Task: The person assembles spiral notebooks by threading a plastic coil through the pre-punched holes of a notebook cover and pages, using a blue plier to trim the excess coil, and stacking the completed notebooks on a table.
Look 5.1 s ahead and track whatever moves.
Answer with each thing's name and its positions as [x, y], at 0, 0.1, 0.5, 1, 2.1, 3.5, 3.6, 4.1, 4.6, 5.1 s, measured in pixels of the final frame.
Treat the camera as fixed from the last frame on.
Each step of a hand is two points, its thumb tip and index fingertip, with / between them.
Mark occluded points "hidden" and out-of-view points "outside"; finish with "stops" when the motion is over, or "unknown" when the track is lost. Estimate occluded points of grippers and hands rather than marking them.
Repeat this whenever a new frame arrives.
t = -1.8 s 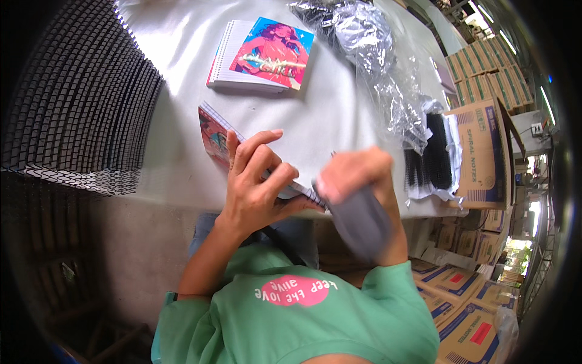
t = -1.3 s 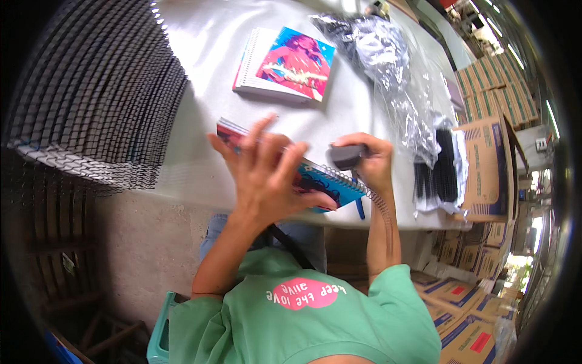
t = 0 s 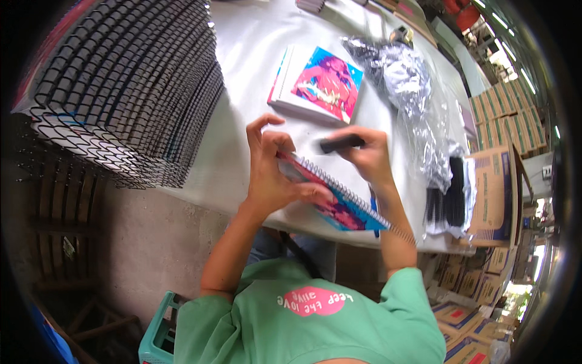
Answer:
pink and blue Glam Girl notebook: [333, 197] [317, 189] [338, 203] [318, 177] [304, 142] hidden [97, 16] [96, 19] [84, 24] [84, 24]
black rubber pad: [341, 143] [346, 193] [313, 189] [346, 148] stops
blue-handled pliers: [374, 205] [373, 205] [372, 207] [371, 208] [320, 236] [382, 210] stops
black spiral coil: [353, 197] [367, 213] [350, 203] [330, 159] [319, 132] [140, 4] outside stops
left hand: [329, 201]/[290, 147] [328, 193]/[279, 137] [323, 189]/[275, 139] [294, 161]/[283, 153] [293, 174]/[298, 167] unknown
right hand: [334, 153]/[331, 142] [333, 166]/[328, 153] [314, 164]/[305, 157] [358, 216]/[382, 197] [335, 234]/[306, 214] unknown

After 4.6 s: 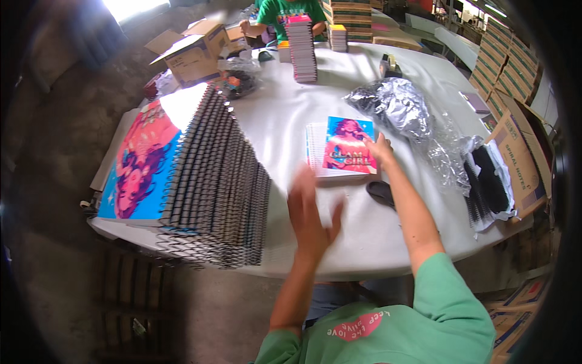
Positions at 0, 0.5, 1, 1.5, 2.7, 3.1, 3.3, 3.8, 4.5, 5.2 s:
pink and blue Glam Girl notebook: [348, 146] [347, 141] [351, 126] [367, 128] [353, 234] [384, 236] [368, 235] [377, 233] [387, 232] [348, 229]
black spiral coil: hidden hidden hidden hidden hidden hidden hidden hidden [500, 155] [437, 226]
clear plastic bag: [409, 118] [409, 118] [409, 118] [409, 118] [409, 118] [432, 126] [422, 122] stops
left hand: [341, 199]/[313, 173] [329, 156]/[313, 151] [308, 146]/[305, 144] [321, 146]/[286, 138] [333, 231]/[290, 226] [382, 236]/[369, 230] [374, 234]/[363, 230] [375, 233]/[369, 225] [381, 232]/[375, 222] [391, 236]/[395, 219]
right hand: [362, 140]/[377, 136] [358, 148]/[359, 144] [363, 139]/[364, 124] [373, 137]/[381, 126] [366, 242]/[374, 230] [437, 180]/[444, 162] [429, 195]/[424, 181] [456, 188]/[460, 176] [499, 162]/[502, 138] [421, 229]/[413, 223]

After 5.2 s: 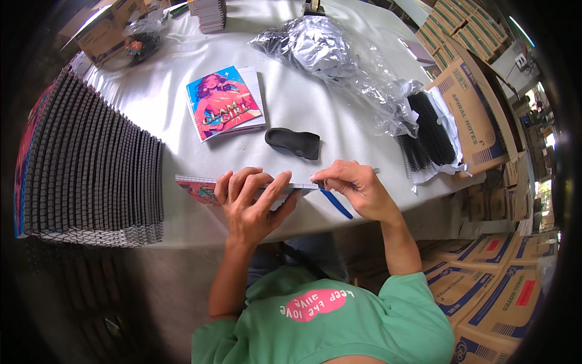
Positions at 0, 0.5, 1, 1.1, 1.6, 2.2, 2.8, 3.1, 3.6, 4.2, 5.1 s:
pink and blue Glam Girl notebook: [238, 189] [236, 194] [245, 192] [245, 192] [240, 192] [239, 193] [232, 193] [235, 196] [242, 195] [269, 191] [265, 174]
black rubber pad: [293, 143] [293, 143] [293, 143] [293, 143] [288, 141] [325, 179] [300, 178] [335, 181] [325, 168] [295, 148] [283, 214]
black spiral coil: [350, 179] [345, 186] [347, 182] [338, 182] [345, 200] [347, 200] [338, 198] [321, 195] [317, 194] [325, 186] [335, 158]
left hand: [290, 193]/[288, 174] [297, 196]/[292, 188] [292, 187]/[275, 171] [289, 187]/[273, 174] [292, 202]/[270, 195] [307, 197]/[267, 197] [298, 203]/[261, 173] [299, 206]/[257, 170] [275, 198]/[229, 187] [271, 190]/[236, 180] [259, 168]/[247, 164]
right hand: [329, 182]/[316, 176] [333, 187]/[313, 183] [317, 198]/[312, 174] [322, 186]/[322, 162] [305, 144]/[289, 128] [323, 177]/[316, 175] [302, 175]/[288, 175] [299, 182]/[291, 181] [298, 170]/[287, 164] [293, 148]/[283, 142] [312, 219]/[294, 210]

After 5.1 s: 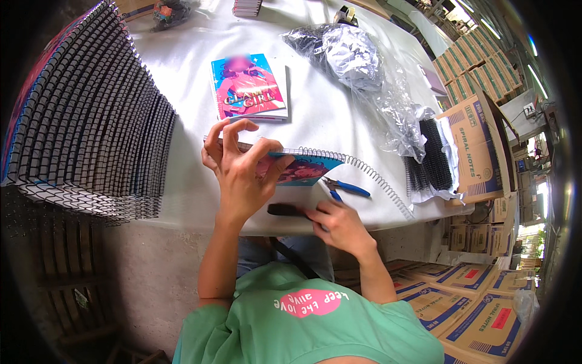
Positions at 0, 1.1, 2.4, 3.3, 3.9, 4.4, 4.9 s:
pink and blue Glam Girl notebook: [291, 167] [288, 163] [233, 206] [273, 197] [264, 195] [290, 200] [292, 195]
black rubber pad: [291, 211] [296, 198] [282, 192] [310, 170] [280, 199] [280, 161] [290, 143]
black spiral coil: [362, 166] [345, 151] [316, 265] [338, 218] [315, 212] [313, 206] [306, 188]
left hand: [285, 161]/[276, 153] [284, 160]/[277, 153] [205, 219]/[183, 193] [283, 194]/[257, 174] [266, 186]/[234, 163] [276, 191]/[237, 157] [283, 186]/[239, 145]
right hand: [319, 221]/[304, 209] [290, 177]/[304, 151] [298, 201]/[287, 185] [294, 184]/[288, 175] [283, 181]/[273, 167] [292, 163]/[282, 153] [278, 154]/[267, 145]

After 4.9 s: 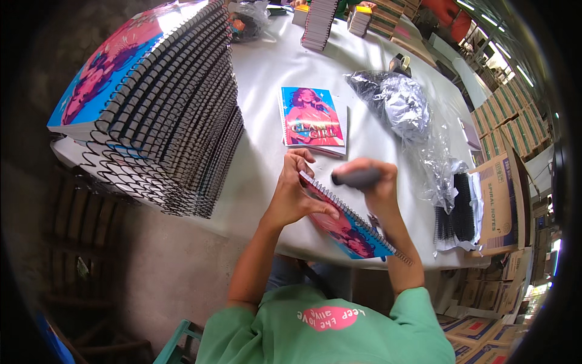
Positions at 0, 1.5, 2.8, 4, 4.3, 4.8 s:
pink and blue Glam Girl notebook: [344, 223] [341, 163] [127, 56] [123, 46] stops
pink and blue Glam Girl notebook: [312, 118] [312, 118] [312, 118] [313, 118] [322, 119] [339, 114]
black rubber pad: [356, 177] [376, 170] stops
blue-handled pliers: hidden [345, 245] hidden [396, 226] stops
black spiral coil: [356, 218] [349, 160] [77, 56] hidden hidden hidden
left hand: [337, 213]/[306, 170] [319, 193]/[322, 182] [45, 108]/[67, 91] [303, 131]/[288, 114] [292, 129]/[294, 121] [294, 117]/[293, 107]
right hand: [340, 185]/[334, 175] [355, 243]/[333, 225] [204, 10]/outside [326, 119]/[339, 123] [332, 114]/[336, 115] [352, 124]/[360, 112]

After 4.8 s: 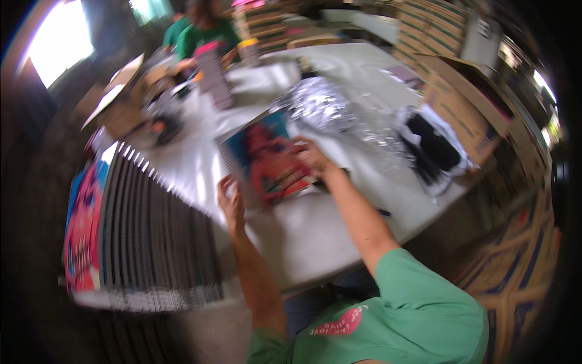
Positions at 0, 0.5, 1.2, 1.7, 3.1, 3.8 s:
pink and blue Glam Girl notebook: [267, 158] [281, 150] [291, 208] [293, 240] [295, 245] [298, 246]
black spiral coil: hidden hidden hidden hidden [410, 163] [403, 202]
left hand: [238, 183]/[232, 176] [248, 178]/[222, 182] [244, 242]/[220, 231] [265, 261]/[242, 251] [318, 242]/[318, 232] [328, 240]/[326, 226]
right hand: [285, 156]/[286, 140] [297, 146]/[296, 138] [344, 211]/[346, 190] [333, 236]/[328, 214] [403, 148]/[407, 138] [401, 196]/[386, 190]

